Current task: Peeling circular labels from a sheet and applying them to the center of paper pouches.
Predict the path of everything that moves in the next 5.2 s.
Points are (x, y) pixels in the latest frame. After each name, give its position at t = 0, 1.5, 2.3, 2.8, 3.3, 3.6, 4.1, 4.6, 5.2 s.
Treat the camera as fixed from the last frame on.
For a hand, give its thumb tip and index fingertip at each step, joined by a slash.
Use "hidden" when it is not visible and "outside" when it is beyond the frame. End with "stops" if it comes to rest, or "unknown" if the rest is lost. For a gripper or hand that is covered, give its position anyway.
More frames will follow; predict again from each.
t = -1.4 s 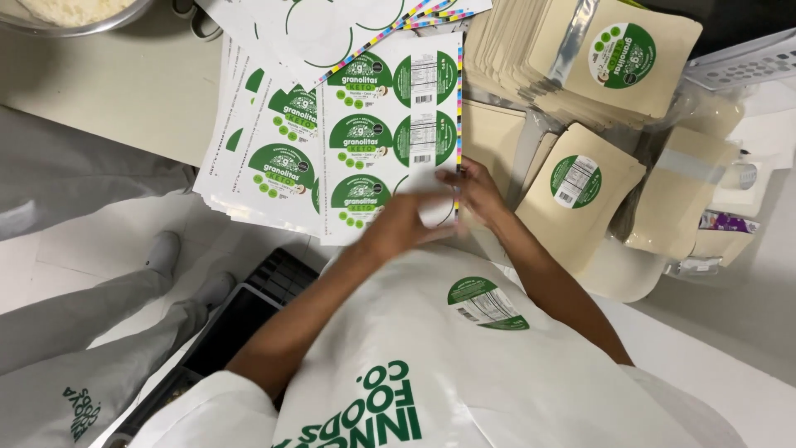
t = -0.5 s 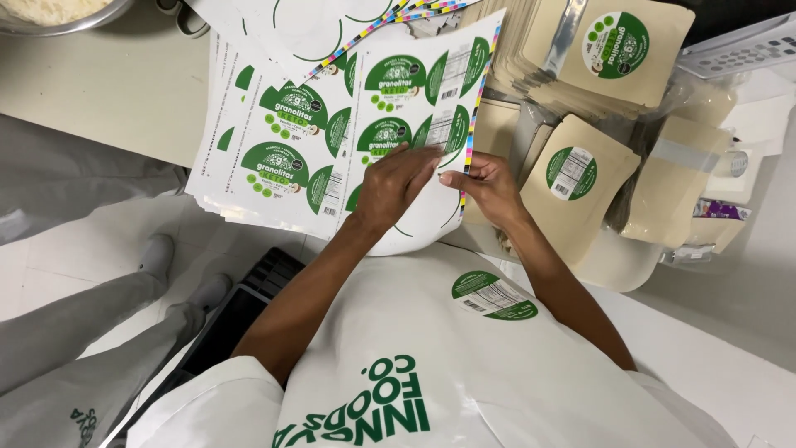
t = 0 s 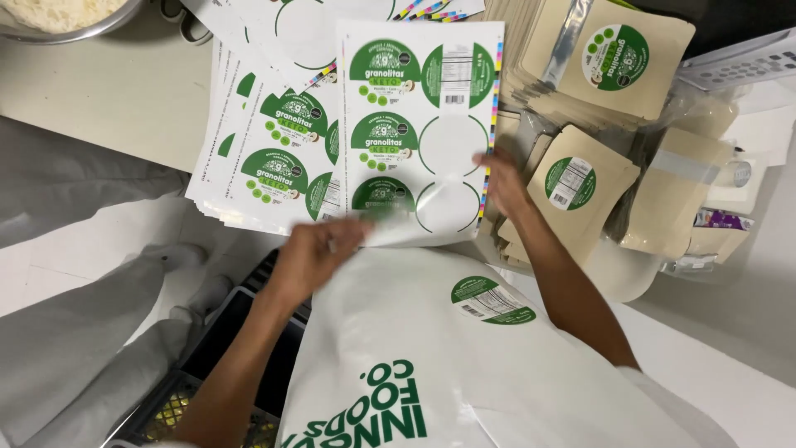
white label sheet: (417, 131) (357, 32) (314, 18) stops
round nutrition label: (386, 221) (384, 273) (384, 273) (384, 273) (384, 273) (384, 273) (389, 270) (463, 185) (465, 163)
round nutrition label: (456, 75) (190, 10) (470, 171) (473, 152) (481, 143) (497, 124) (585, 185) (614, 168) (614, 168)
kraft paper pouch: (507, 134) (507, 134) (507, 134) (507, 134) (507, 134) (565, 91) (595, 186) (677, 118) (677, 118)
left hand: (367, 237)/(370, 234) (145, 52)/(162, 35) (456, 149)/(446, 158) (458, 139)/(452, 137) (449, 114)/(460, 100) (456, 95)/(456, 83) (404, 228)/(404, 230) (469, 145)/(461, 153) (457, 138)/(453, 133)
right hand: (463, 149)/(464, 136) (443, 35)/(453, 45) (497, 161)/(489, 176) (493, 135)/(494, 147) (454, 186)/(450, 159) (507, 156)/(536, 139) (610, 222)/(626, 217) (506, 157)/(502, 171) (498, 140)/(505, 147)

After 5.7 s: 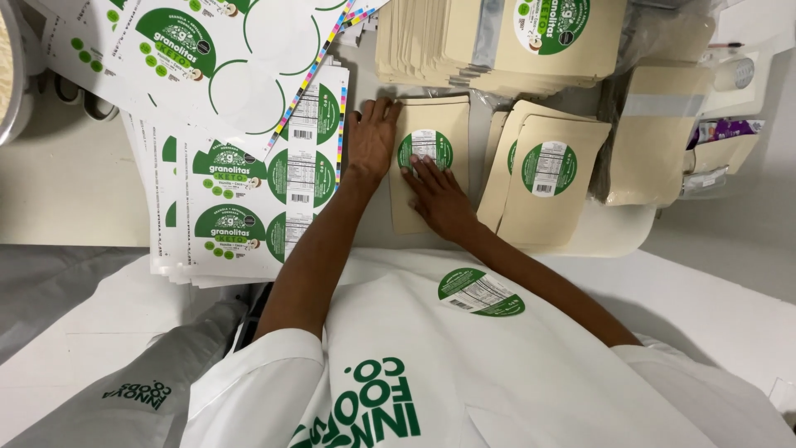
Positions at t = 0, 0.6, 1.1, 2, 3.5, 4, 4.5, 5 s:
round nutrition label: (480, 292) (480, 292) (456, 199) (421, 144) (491, 194) hidden hidden hidden
round nutrition label: (424, 152) (509, 149) (541, 168) (541, 168) hidden hidden hidden hidden
kraft paper pouch: (429, 165) (513, 165) (543, 180) (543, 180) hidden hidden hidden hidden
kraft paper pouch: hidden (425, 150) (425, 150) (425, 150) (494, 226) hidden hidden hidden
stack of kraft pouches: (541, 182) (541, 182) (541, 182) (541, 182) (499, 214) (432, 216) (449, 207) (472, 224)
left hand: (389, 127)/(399, 107) (435, 226)/(435, 226) (434, 181)/(433, 180) (396, 123)/(378, 95) (478, 227)/(427, 175) (409, 262)/(373, 155) (409, 218)/(431, 179) (454, 210)/(451, 216)
right hand: (411, 200)/(402, 171) (549, 187)/(559, 181) (534, 152)/(489, 169) (408, 156)/(403, 126) (504, 236)/(527, 211) (465, 240)/(456, 196) (461, 230)/(454, 187) (477, 193)/(462, 181)

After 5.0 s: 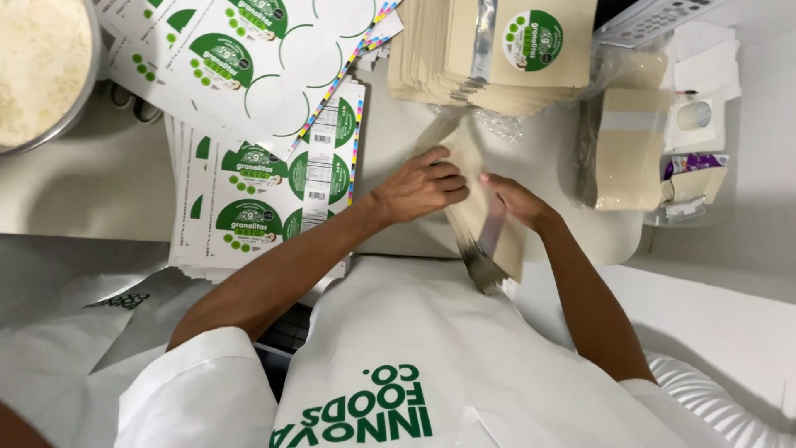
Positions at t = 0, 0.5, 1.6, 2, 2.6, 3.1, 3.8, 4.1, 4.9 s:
white label sheet: (276, 37) (276, 37) (322, 48) (333, 73) (259, 30) (258, 72) (298, 71) (255, 24) (247, 141)
stack of kraft pouches: (479, 205) (443, 176) (434, 179) stops
bunch of half-used label sheets: (251, 52) (251, 52) (304, 48) (331, 61) (260, 20) (261, 65) (291, 70) (254, 19) (246, 138)
left hand: (464, 184)/(461, 191) (369, 124)/(366, 73) (371, 97)/(367, 71) (254, 9)/outside (164, 50)/outside (83, 53)/outside (280, 63)/(257, 8) (176, 39)/(123, 41) (168, 172)/(144, 173)
right hand: (482, 174)/(467, 172) (453, 176)/(461, 165) (335, 29)/(357, 55) (392, 55)/(409, 56) (372, 29)/outside (366, 59)/(388, 22) (366, 74)/(371, 44) (394, 80)/(394, 55) (339, 142)/(348, 122)

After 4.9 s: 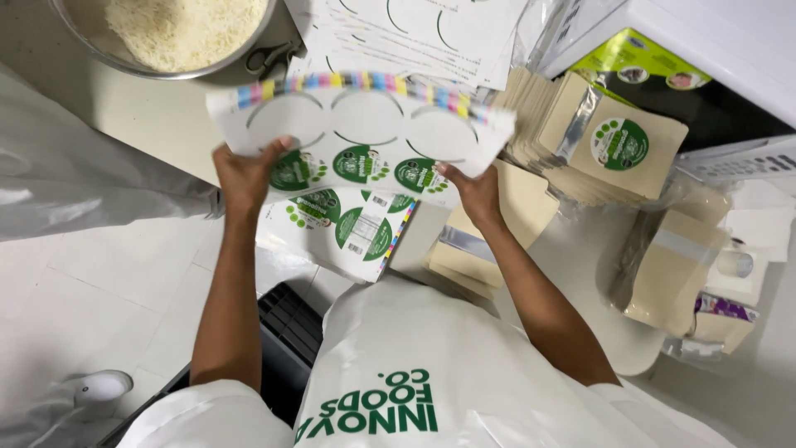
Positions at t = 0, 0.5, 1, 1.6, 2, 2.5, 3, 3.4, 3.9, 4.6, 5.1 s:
white label sheet: (363, 137) (342, 175) (342, 175) (341, 183) (365, 196) (373, 194) (375, 197) (424, 199) (442, 208) (464, 188) (493, 112)
stack of kraft pouches: (491, 230) (491, 230) (508, 232) (520, 256) stops
bunch of half-used label sheets: (363, 134) (330, 178) stops
round granolitas label: (420, 175) (420, 175) (420, 175) (420, 175) (420, 175) (421, 227) (418, 216) (535, 295) (524, 381) stops
round granolitas label: (361, 164) (361, 164) (361, 164) (361, 164) (361, 164) (361, 164) (361, 164) (361, 164) (440, 228) (412, 336) (412, 336)
round granolitas label: (296, 171) (296, 171) (296, 171) (296, 171) (296, 171) (296, 171) (296, 171) (296, 171) (296, 171) (421, 233) (376, 159)
left hand: (292, 138)/(272, 131) (306, 133)/(252, 84) (491, 195)/(475, 179) (392, 275)/(406, 242) (431, 261)/(434, 251) (416, 245)/(414, 236) (407, 217)/(408, 215) (490, 298)/(485, 293) (450, 241)/(450, 234) (435, 267)/(421, 237) (347, 160)/(359, 168)
right hand: (434, 167)/(447, 153) (540, 233)/(556, 233) (516, 219)/(553, 209) (510, 244)/(552, 231) (443, 245)/(431, 250) (419, 253)/(412, 238) (436, 234)/(435, 230) (470, 234)/(470, 240) (459, 240)/(454, 235) (458, 236)/(457, 223) (470, 158)/(470, 141)

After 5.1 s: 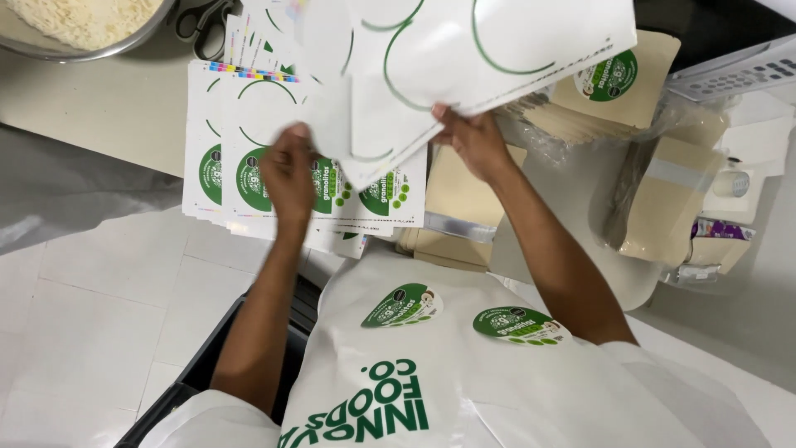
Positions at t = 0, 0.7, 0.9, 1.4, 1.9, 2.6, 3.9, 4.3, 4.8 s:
white label sheet: (454, 50) (385, 9) outside stops
round granolitas label: (520, 326) (520, 326) (520, 326) (520, 326) (520, 326) (520, 326) (520, 326) (520, 326) (530, 338)
round granolitas label: (402, 307) (402, 307) (402, 307) (402, 307) (402, 307) (412, 303) (476, 187) (482, 188) (549, 215)
round granolitas label: (326, 124) (431, 162) (467, 193) (479, 187) (485, 185) (552, 210) (557, 212) (557, 212) hidden
kraft paper pouch: hidden (471, 197) (471, 197) (471, 197) (471, 197) (548, 221) (556, 221) (556, 221) hidden
kraft paper pouch: hidden hidden hidden hidden hidden (481, 196) (481, 196) (490, 195) (553, 222)
left hand: (297, 129)/(314, 137) (408, 198)/(418, 139) (448, 178)/(430, 173) (464, 174)/(456, 172) (448, 153)/(465, 128) (446, 285)/(438, 277) (457, 150)/(468, 126) (474, 145)/(479, 139) (556, 314)/(554, 308)
right hand: (437, 108)/(436, 89) (457, 149)/(456, 156) (487, 185)/(485, 192) (499, 180)/(502, 187) (455, 200)/(458, 173) (579, 227)/(584, 225) (495, 184)/(502, 171) (501, 224)/(521, 201) (569, 240)/(585, 237)

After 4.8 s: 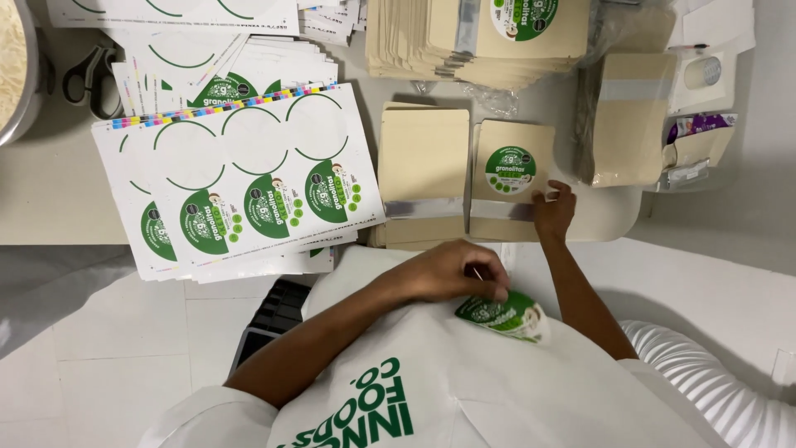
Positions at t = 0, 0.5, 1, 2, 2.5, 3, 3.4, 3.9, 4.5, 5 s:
round granolitas label: (502, 315) (433, 185) (428, 161) (472, 161) (504, 179) stops
kraft paper pouch: (423, 177) (423, 177) (423, 177) (473, 173) (506, 191) stops
white label sheet: (264, 172) (264, 172) (264, 172) (264, 172) (280, 172) (310, 171) (369, 137) (387, 148) (395, 117) (338, 61)
round granolitas label: (332, 190) (332, 190) (332, 190) (332, 190) (332, 190) (364, 184) (473, 246) (482, 331) stops
round granolitas label: (272, 205) (272, 205) (272, 205) (272, 205) (272, 205) (272, 205) (272, 205) (372, 187) (372, 334) (369, 321)
round granolitas label: (210, 220) (210, 220) (210, 220) (210, 220) (210, 220) (210, 220) (210, 220) (210, 220) (210, 220) (256, 163)
left hand: (508, 297)/(508, 288) (427, 165)/(398, 143) (406, 154)/(398, 156) (386, 185)/(380, 157) (379, 215)/(377, 210) (363, 200)/(361, 192) (444, 279)/(450, 255) (388, 203)/(386, 188) (362, 336)/(380, 292) (252, 177)/(265, 183)
right hand: (536, 191)/(551, 183) (453, 172)/(458, 171) (447, 154)/(452, 155) (506, 176)/(512, 172) (406, 184)/(393, 197) (395, 206)/(389, 194) (427, 182)/(432, 173) (403, 193)/(396, 185) (394, 196)/(395, 179) (341, 139)/(339, 138)

